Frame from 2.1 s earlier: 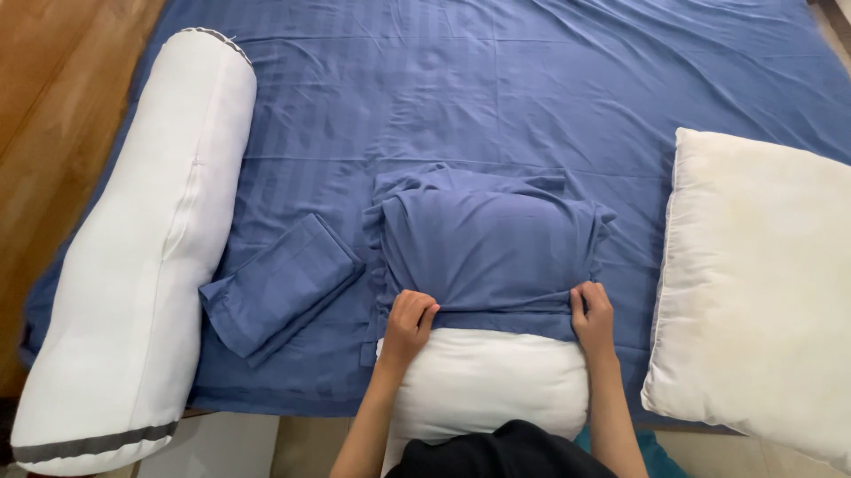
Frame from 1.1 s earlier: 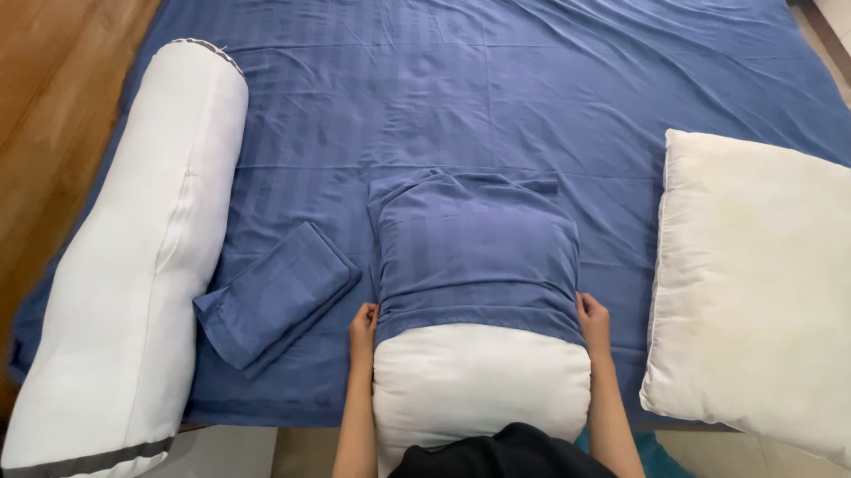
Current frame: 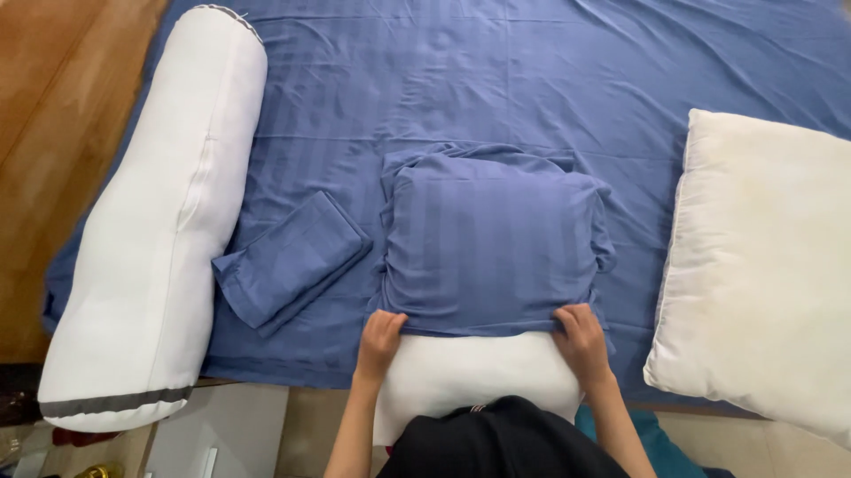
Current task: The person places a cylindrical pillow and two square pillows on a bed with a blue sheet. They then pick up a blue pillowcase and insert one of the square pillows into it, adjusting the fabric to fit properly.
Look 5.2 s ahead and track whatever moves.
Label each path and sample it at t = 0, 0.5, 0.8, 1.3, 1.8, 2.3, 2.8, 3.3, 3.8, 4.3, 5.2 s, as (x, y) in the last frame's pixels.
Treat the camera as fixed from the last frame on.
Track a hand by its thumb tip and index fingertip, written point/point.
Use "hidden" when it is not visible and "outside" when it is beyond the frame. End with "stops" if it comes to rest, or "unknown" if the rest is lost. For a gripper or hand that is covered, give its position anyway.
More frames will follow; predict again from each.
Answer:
white square pillow: (479, 369) (483, 355) (483, 353) (487, 353) (496, 362) (484, 356) (467, 247) (441, 257) (428, 288) (455, 280) (441, 276)
blue striped pillowcase: (492, 244) (492, 237) (491, 235) (492, 234) (491, 235) (494, 231) (477, 110) (441, 134) (437, 154) (456, 145) (444, 143)
left hand: (397, 326)/(403, 314) (381, 309)/(381, 297) (378, 338)/(379, 323) (435, 305)/(445, 287) (482, 326)/(501, 323) (396, 286)/(392, 273) (372, 180)/(369, 170) (381, 198)/(381, 173) (386, 236)/(392, 222) (409, 137)/(405, 124) (395, 118)/(391, 119)
right hand: (555, 329)/(559, 311) (586, 319)/(598, 308) (577, 360)/(580, 348) (595, 323)/(594, 308) (583, 306)/(603, 285) (581, 312)/(575, 304) (577, 209)/(575, 197) (505, 191)/(514, 174) (460, 227)/(465, 238) (511, 120)/(517, 107) (494, 120)/(496, 120)

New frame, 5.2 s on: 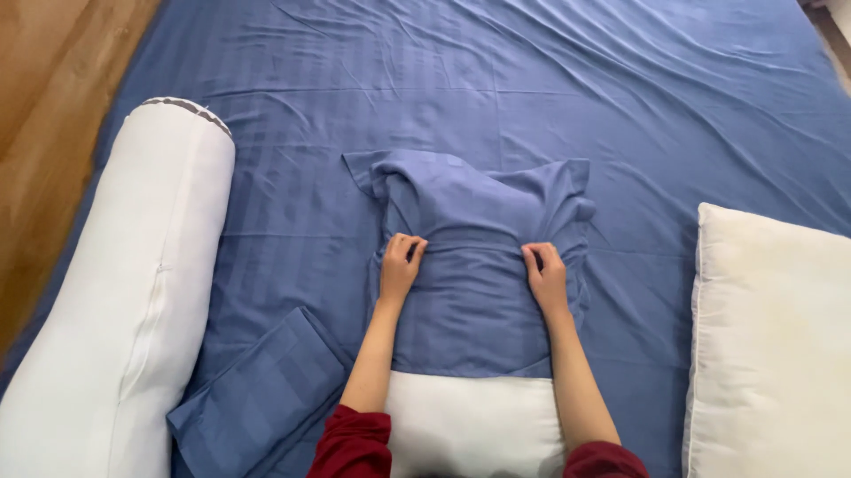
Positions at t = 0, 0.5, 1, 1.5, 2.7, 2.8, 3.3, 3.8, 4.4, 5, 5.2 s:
white square pillow: (473, 417) (463, 416) (466, 428) (468, 424) (475, 456) (475, 438) (476, 409) (489, 455) outside outside outside
blue striped pillowcase: (473, 266) (472, 264) (473, 281) (475, 281) (490, 312) (488, 297) (487, 275) (504, 306) (486, 360) (486, 370) (481, 375)
left hand: (421, 239)/(416, 238) (376, 260)/(371, 272) (374, 278)/(372, 283) (424, 300)/(417, 290) (417, 415)/(422, 405) (410, 395)/(416, 383) (369, 348)/(371, 331) (381, 394)/(378, 375) outside/(359, 466) outside outside
right hand: (527, 246)/(529, 245) (569, 244)/(572, 252) (559, 310)/(562, 316) (514, 299)/(520, 291) (547, 428)/(551, 424) (554, 408)/(555, 403) (585, 366)/(584, 362) (609, 450)/(609, 430) outside outside outside

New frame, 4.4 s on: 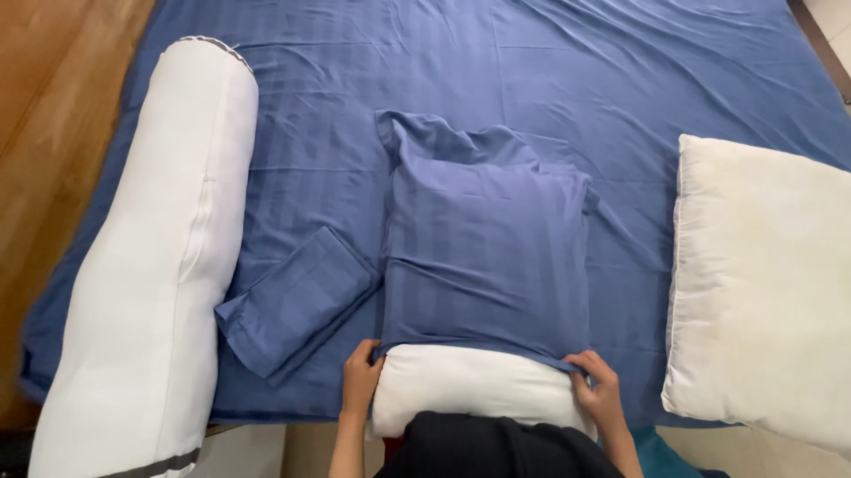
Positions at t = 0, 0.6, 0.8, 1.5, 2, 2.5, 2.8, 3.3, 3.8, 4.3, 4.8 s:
white square pillow: (479, 382) (463, 383) (466, 382) (484, 349) (483, 344) (494, 371) (494, 381) (492, 379) (501, 368) (507, 365) (512, 363)
blue striped pillowcase: (487, 250) (485, 243) (481, 248) (496, 225) (492, 218) (497, 246) (497, 257) (494, 252) (505, 240) (494, 242) (492, 245)
left hand: (384, 351)/(378, 338) (387, 362)/(393, 348) (391, 350)/(390, 342) (408, 197)/(405, 199) (399, 193)/(399, 192) (413, 231)/(413, 231) (421, 242)/(421, 241) (424, 234)/(417, 224) (459, 253)/(454, 253) (565, 215)/(562, 200) (569, 265)/(564, 262)
right hand: (575, 368)/(570, 357) (462, 351)/(467, 345) (471, 343)/(474, 340) (469, 166)/(468, 162) (457, 156)/(461, 154) (486, 197)/(486, 183) (506, 200)/(506, 187) (573, 207)/(580, 206) (586, 242)/(588, 245) (584, 210)/(587, 206) (577, 270)/(577, 281)

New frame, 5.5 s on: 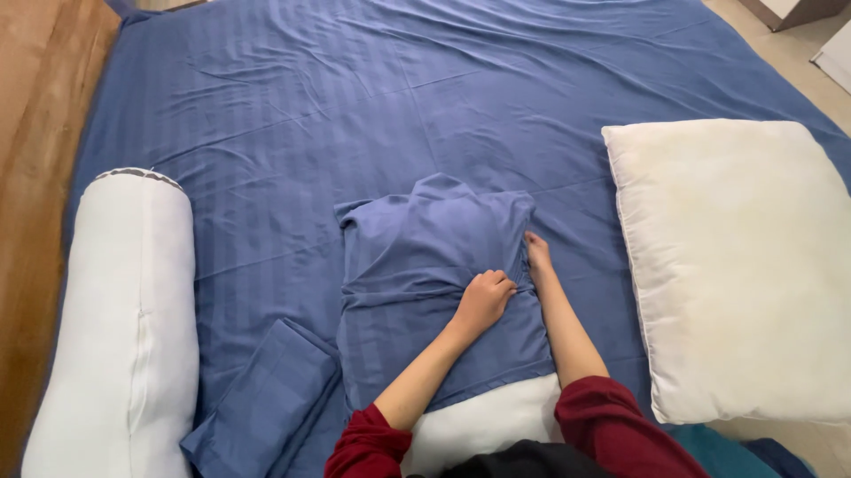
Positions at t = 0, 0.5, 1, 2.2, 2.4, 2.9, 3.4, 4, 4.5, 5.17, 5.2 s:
white square pillow: (484, 417) (473, 424) (475, 393) (460, 329) (468, 334) (484, 350) (490, 399) (471, 399) (463, 414) (479, 424) (480, 426)
blue striped pillowcase: (441, 295) (434, 296) (440, 243) (445, 201) (450, 205) (467, 224) (470, 257) (464, 271) (458, 277) (471, 289) (471, 289)
left hand: (514, 293)/(512, 290) (437, 338)/(427, 315) (429, 355)/(402, 318) (412, 268)/(410, 248) (424, 257)/(428, 237) (367, 331)/(366, 313) (357, 355)/(358, 342) (390, 226)/(388, 226) (420, 288)/(416, 290) (428, 323)/(425, 323) (430, 332)/(427, 333)
right hand: (524, 229)/(517, 229) (514, 273)/(509, 268) (498, 258)/(506, 236) (463, 250)/(462, 225) (469, 247)/(460, 224) (589, 297)/(585, 275) (619, 335)/(596, 309) (499, 198)/(503, 200) (469, 225)/(476, 211) (485, 273)/(493, 275) (481, 277)/(491, 278)

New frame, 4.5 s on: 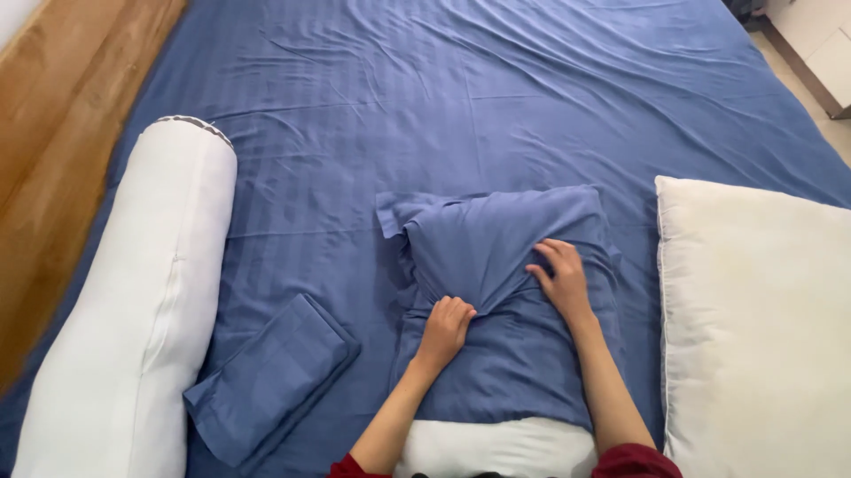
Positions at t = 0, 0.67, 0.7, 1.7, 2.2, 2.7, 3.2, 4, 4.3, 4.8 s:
white square pillow: (495, 446) (503, 459) (503, 461) (497, 457) (520, 449) (508, 437) (503, 447) (522, 450) (539, 447) (539, 458)
blue striped pillowcase: (505, 305) (513, 319) (513, 319) (491, 317) (497, 300) (496, 296) (506, 306) (510, 303) (520, 298) (524, 307)
left hand: (474, 310)/(469, 311) (471, 346)/(466, 345) (471, 355)/(466, 354) (417, 320)/(410, 316) (563, 353)/(558, 351) (505, 303)/(507, 296) (428, 254)/(423, 256) (507, 297)/(506, 280) (516, 343)/(518, 332) (553, 303)/(545, 283)
right hand: (535, 259)/(546, 247) (538, 308)/(546, 313) (534, 311)/(543, 314) (577, 271)/(580, 259) (595, 317)/(597, 315) (588, 246)/(592, 244) (602, 276)/(606, 278) (586, 297)/(590, 299) (599, 304)/(597, 305) (619, 320)/(622, 326)

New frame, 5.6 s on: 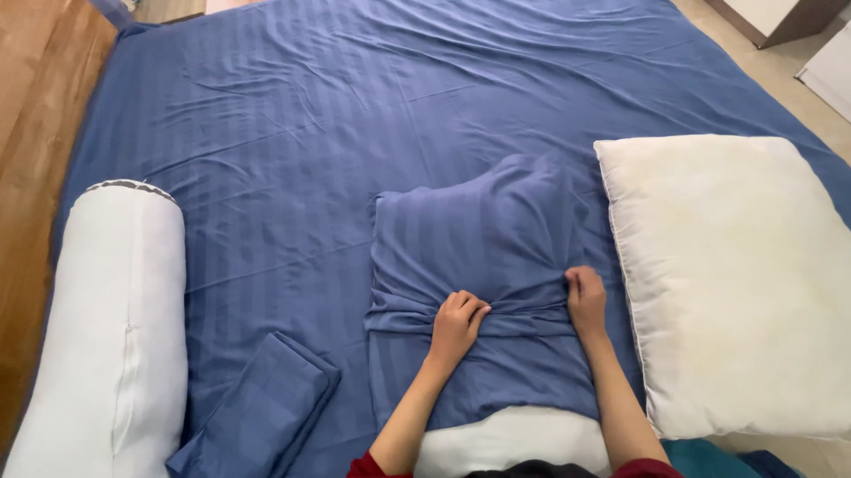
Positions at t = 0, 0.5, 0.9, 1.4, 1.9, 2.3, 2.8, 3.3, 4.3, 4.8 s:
white square pillow: (513, 438) (503, 447) (494, 468) (479, 451) (476, 461) (474, 467) (489, 447) (494, 449) outside (425, 390)
blue striped pillowcase: (479, 292) (479, 305) (474, 322) (460, 309) (459, 314) (466, 316) (461, 305) (477, 304) (516, 266) (430, 266)
left hand: (491, 309)/(485, 308) (426, 282)/(424, 275) (396, 317)/(388, 324) (385, 294)/(375, 287) (402, 322)/(399, 323) (404, 335)/(402, 336) (464, 285)/(456, 272) (449, 292)/(443, 293) (496, 334)/(483, 287) (357, 367)/(352, 351)
right hand: (568, 271)/(569, 272) (559, 299)/(564, 294) (561, 308)/(563, 304) (477, 272)/(474, 257) (436, 290)/(442, 289) (434, 308)/(440, 308) (518, 252)/(525, 248) (524, 281)/(530, 285) (468, 249)/(473, 237) (366, 350)/(354, 333)

